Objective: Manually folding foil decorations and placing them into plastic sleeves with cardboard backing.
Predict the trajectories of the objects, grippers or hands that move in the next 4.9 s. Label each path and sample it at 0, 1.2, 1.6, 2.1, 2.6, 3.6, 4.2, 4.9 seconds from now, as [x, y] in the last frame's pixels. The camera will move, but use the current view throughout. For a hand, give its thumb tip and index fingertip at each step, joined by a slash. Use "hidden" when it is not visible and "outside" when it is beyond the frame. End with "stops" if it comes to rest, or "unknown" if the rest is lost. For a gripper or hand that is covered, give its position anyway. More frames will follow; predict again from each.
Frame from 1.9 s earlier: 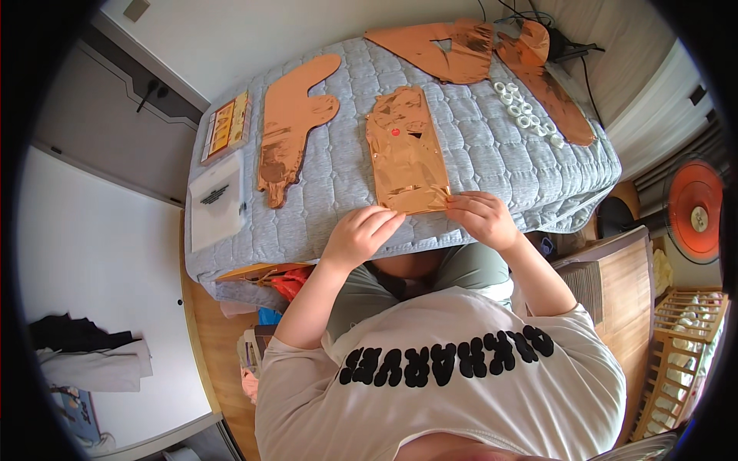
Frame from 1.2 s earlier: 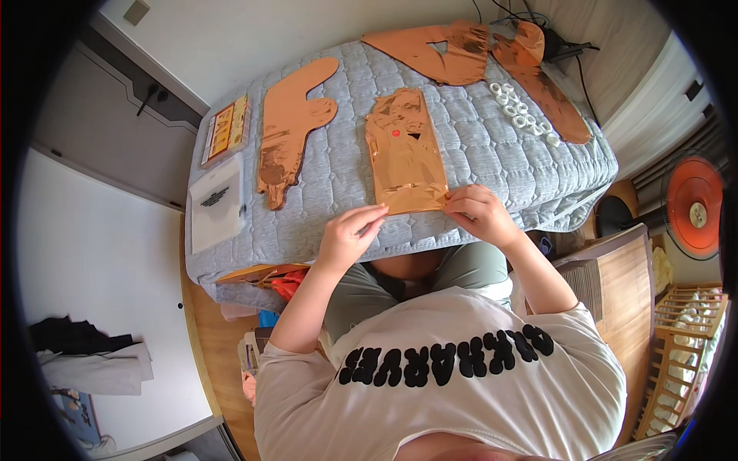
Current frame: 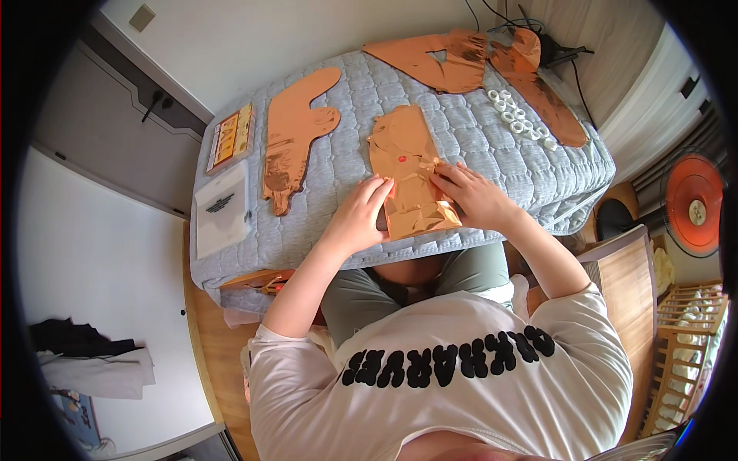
folded copper foil balloon: [412, 173] [411, 169] [403, 147] [401, 144] [404, 144] [412, 144] stops
left hand: [392, 230]/[391, 182] [381, 199]/[395, 184] [382, 178]/[375, 168] [384, 174]/[361, 141] [378, 168]/[366, 129] unknown
right hand: [446, 212]/[432, 175] [439, 190]/[427, 178] [427, 168]/[426, 158] [420, 157]/[424, 148] [422, 159]/[430, 153] [436, 163]/[442, 145] [440, 165]/[444, 150] [437, 204]/[429, 170]

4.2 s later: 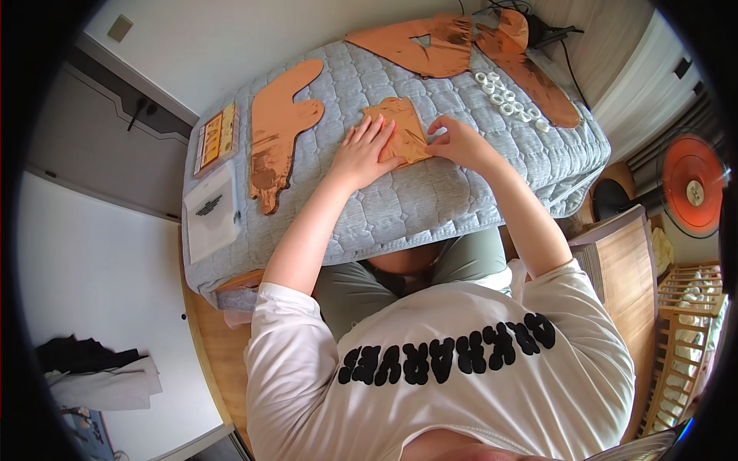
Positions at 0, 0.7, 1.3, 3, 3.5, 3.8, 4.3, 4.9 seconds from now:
right hand: [429, 152]/[432, 137] [428, 192]/[418, 158] [428, 163]/[410, 119] [432, 166]/[409, 120] [437, 166]/[412, 111] [438, 153]/[420, 128] [447, 163]/[437, 156] [453, 163]/[435, 155]

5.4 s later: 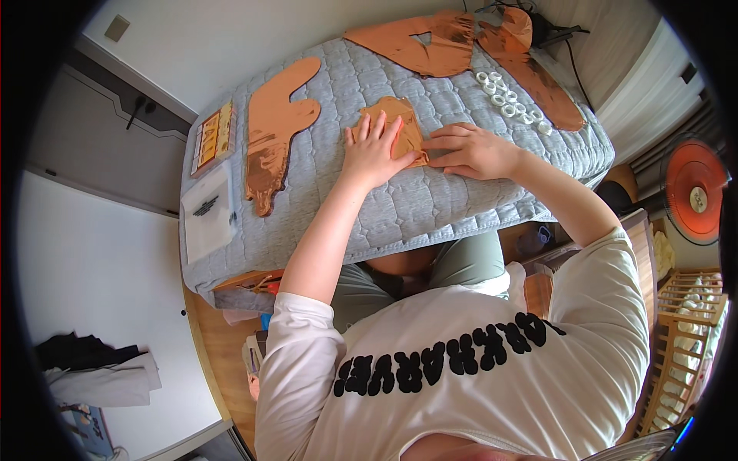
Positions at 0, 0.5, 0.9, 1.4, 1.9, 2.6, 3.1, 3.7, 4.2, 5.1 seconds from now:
folded copper foil balloon: [397, 131] [397, 132] [396, 133] [403, 167] [395, 183] stops
left hand: [416, 157]/[397, 118] [406, 143]/[394, 119] [391, 127]/[380, 105] [393, 207]/[393, 174] [358, 165]/[356, 149] [391, 155]/[404, 131] [397, 159]/[405, 134] stops
right hand: [451, 170]/[433, 160] [429, 141]/[413, 131] [428, 139]/[413, 131] [444, 175]/[431, 165] [421, 154]/[414, 111] [418, 155]/[413, 125] [427, 153]/[411, 139] [413, 153]/[407, 145] [418, 155]/[403, 147] [421, 166]/[413, 160]

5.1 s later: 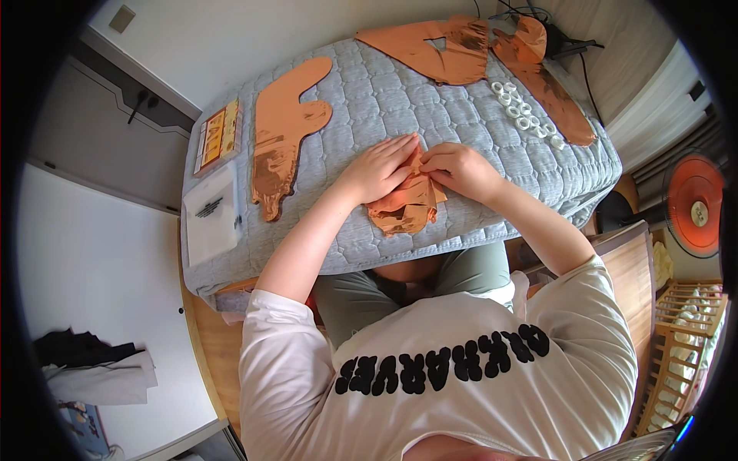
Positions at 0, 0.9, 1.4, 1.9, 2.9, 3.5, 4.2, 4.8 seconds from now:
left hand: [410, 168]/[417, 138] [414, 182]/[421, 140] [416, 190]/[421, 140] [412, 187]/[421, 140] [415, 184]/[420, 139] [411, 178]/[421, 141] [394, 154]/[408, 133] [391, 183]/[400, 166]
right hand: [434, 175]/[426, 169] [437, 192]/[427, 182] [438, 215]/[427, 196] [426, 220]/[412, 206] [440, 194]/[428, 184] [423, 180]/[414, 173] [415, 171]/[404, 145] [416, 197]/[410, 182]

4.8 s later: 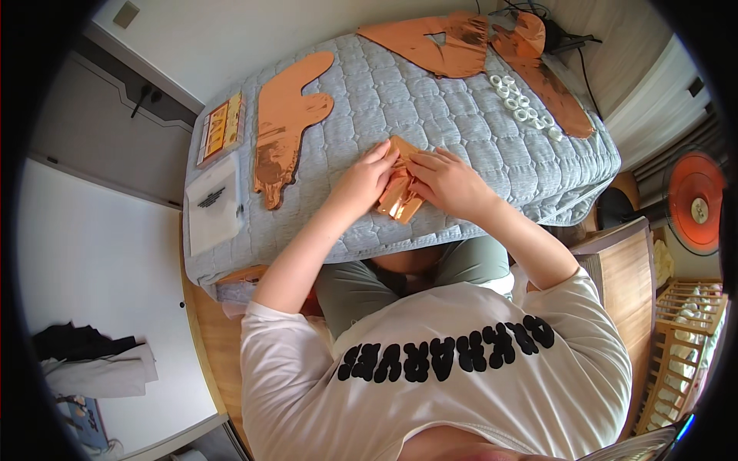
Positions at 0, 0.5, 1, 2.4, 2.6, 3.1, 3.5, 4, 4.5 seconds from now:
left hand: [391, 173]/[400, 156] [401, 175]/[411, 143] [398, 181]/[409, 149] [392, 174]/[394, 145] [393, 173]/[393, 145] [384, 176]/[381, 136] [371, 196]/[374, 140] unknown
right hand: [416, 186]/[410, 171] [420, 184]/[410, 169] [431, 208]/[424, 192] [424, 197]/[414, 189] [415, 184]/[408, 178] [406, 173]/[398, 165] [408, 168]/[402, 161] [410, 166]/[405, 159] [410, 165]/[406, 156]

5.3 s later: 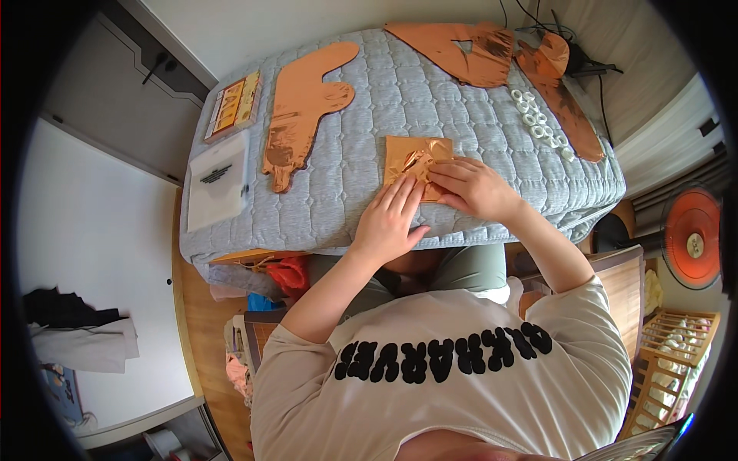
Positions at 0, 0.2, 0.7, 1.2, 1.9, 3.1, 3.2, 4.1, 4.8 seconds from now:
folded copper foil balloon: [417, 168] [419, 170] [415, 195] [478, 153] [465, 157] [584, 208] [584, 209] [445, 133] [444, 131]
cardboard backing card with printed front: [233, 106] [233, 106] [233, 106] [233, 106] [234, 103] [454, 165] stops
small white ribbon roll: [567, 153] [567, 153] [567, 153] [567, 153] [567, 153] [564, 155] [562, 154] hidden [434, 162]
left hand: [425, 226]/[420, 184] [427, 225]/[419, 185] [395, 222]/[403, 207] [282, 110]/[271, 99] [257, 99]/[249, 109] [553, 163]/[556, 155] [553, 160]/[556, 153] [384, 162]/[378, 134] [415, 158]/[398, 118]
right hand: [443, 200]/[434, 175] [446, 214]/[436, 181] [439, 218]/[426, 203] [495, 160]/[510, 147] [483, 163]/[501, 147] [591, 220]/[588, 212] [592, 220]/[589, 212] [463, 129]/[471, 103] [461, 125]/[466, 107]

